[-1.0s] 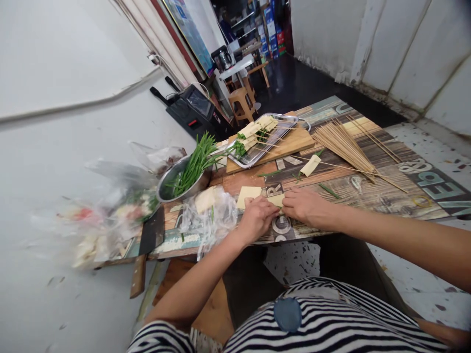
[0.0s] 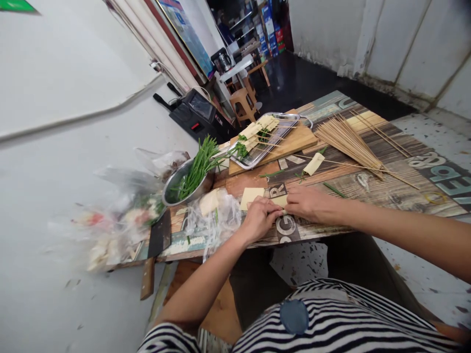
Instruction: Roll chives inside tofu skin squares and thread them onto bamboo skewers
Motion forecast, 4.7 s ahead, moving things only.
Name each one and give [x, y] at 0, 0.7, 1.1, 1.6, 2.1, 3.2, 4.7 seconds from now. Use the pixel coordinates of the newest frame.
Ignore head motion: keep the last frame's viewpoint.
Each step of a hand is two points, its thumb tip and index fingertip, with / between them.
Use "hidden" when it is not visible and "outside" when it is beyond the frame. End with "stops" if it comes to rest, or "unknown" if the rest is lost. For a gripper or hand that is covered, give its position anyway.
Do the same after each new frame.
left hand: [283, 212]/[285, 213] [279, 211]/[281, 213] [283, 215]/[284, 209] [281, 209]/[283, 212] [281, 210]/[282, 211] [281, 209]/[282, 206] [280, 203]/[281, 206]

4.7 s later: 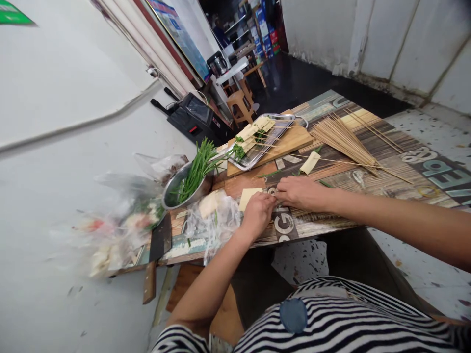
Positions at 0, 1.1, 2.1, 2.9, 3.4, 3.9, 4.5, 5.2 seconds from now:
tofu skin chive roll: [273, 196] [283, 196] [282, 196] [281, 194] [284, 193] [325, 165] hidden hidden
tofu skin chive roll: [310, 163] [316, 173] [311, 216] [289, 203] [291, 196] [333, 165] hidden hidden
bamboo skewer: [327, 160] [329, 173] [326, 217] [300, 204] [301, 199] [344, 166] hidden hidden
left hand: [277, 202]/[278, 205] [281, 200]/[283, 200] [281, 197]/[279, 204] [281, 197]/[280, 204] [285, 201]/[284, 200] [340, 174]/[324, 169] [237, 255]/[237, 242] [209, 273]/[201, 264]
right hand: [280, 202]/[283, 200] [342, 180]/[336, 181] [337, 221]/[328, 217] [310, 208]/[307, 209] [309, 202]/[306, 206] [351, 171]/[347, 171] [214, 196]/[220, 196] [192, 180]/[195, 177]

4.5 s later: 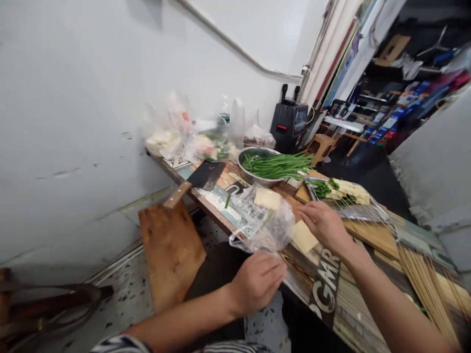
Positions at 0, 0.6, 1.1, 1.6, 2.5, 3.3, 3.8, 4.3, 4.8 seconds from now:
small bunch of chives: hidden [279, 165] [271, 143] [322, 189] [381, 254] [366, 267] [381, 285] [358, 289] [373, 281]
left hand: [283, 280]/[293, 272] [240, 259]/[247, 249] [238, 233]/[246, 225] [308, 189]/[328, 176] [367, 233]/[357, 240] [363, 256]/[368, 253] [412, 275]/[406, 290] [413, 289]/[396, 294] [375, 293]/[359, 298]
right hand: [300, 212]/[297, 213] [270, 168]/[272, 167] [274, 146]/[278, 149] [310, 186]/[322, 194] [377, 251]/[393, 264] [367, 255]/[376, 264] [394, 271]/[397, 277] [388, 272]/[386, 277] [393, 272]/[385, 273]

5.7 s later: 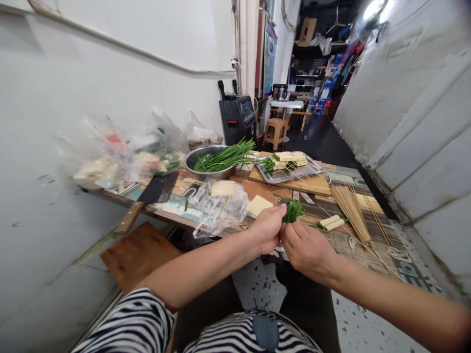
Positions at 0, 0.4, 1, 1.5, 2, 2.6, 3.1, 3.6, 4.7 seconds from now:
small bunch of chives: [291, 213] [277, 223] [251, 249] [246, 246] [241, 241] [291, 237] [309, 232] [293, 241] [292, 244]
tofu skin square: [259, 206] [259, 206] [255, 203] [254, 204] [268, 188] [290, 249] [290, 249] [290, 249] [290, 233]
left hand: [292, 206]/[292, 214] [281, 216]/[271, 227] [253, 240]/[247, 255] [247, 238]/[244, 253] [242, 233]/[243, 247] [293, 233]/[283, 241] [315, 230]/[299, 239] [304, 242]/[298, 248] [287, 253]/[290, 251]
right hand: [284, 237]/[281, 236] [280, 234]/[281, 211] [258, 210]/[262, 216] [262, 209]/[264, 214] [278, 193]/[277, 196] [296, 250]/[294, 224] [304, 239]/[302, 228] [298, 241]/[294, 240] [295, 259]/[292, 255]

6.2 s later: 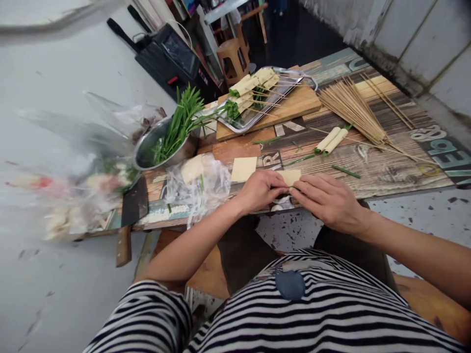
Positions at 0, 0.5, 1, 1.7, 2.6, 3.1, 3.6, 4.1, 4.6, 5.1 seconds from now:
tofu skin square: [289, 179] [284, 178] [284, 178] [286, 176] [285, 176] [285, 177] [282, 176] stops
left hand: [292, 189]/[292, 194] [287, 195]/[291, 190] [288, 195]/[288, 191] [289, 187]/[288, 189] [285, 188]/[284, 189] [287, 187]/[283, 193] [285, 186]/[286, 188] [283, 188]/[282, 188] [285, 187]/[283, 186] [287, 186]/[281, 189]
right hand: [302, 200]/[288, 195] [291, 189]/[296, 195] [292, 187]/[294, 190] [291, 192]/[293, 192] [294, 190]/[294, 190] [291, 191]/[290, 191] [287, 192]/[290, 193] [288, 190]/[291, 191] [286, 188]/[290, 190] [284, 184]/[293, 188]

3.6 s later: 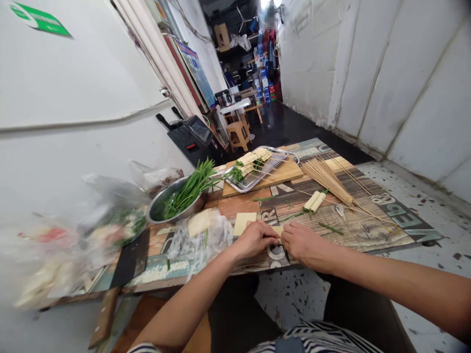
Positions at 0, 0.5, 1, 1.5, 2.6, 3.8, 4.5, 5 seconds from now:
right hand: [283, 246]/[286, 247] [284, 245]/[286, 246] [282, 243]/[286, 245] [280, 238]/[289, 242] [282, 239]/[289, 244] [283, 240]/[286, 242] [283, 238]/[288, 241] [282, 235]/[292, 240]

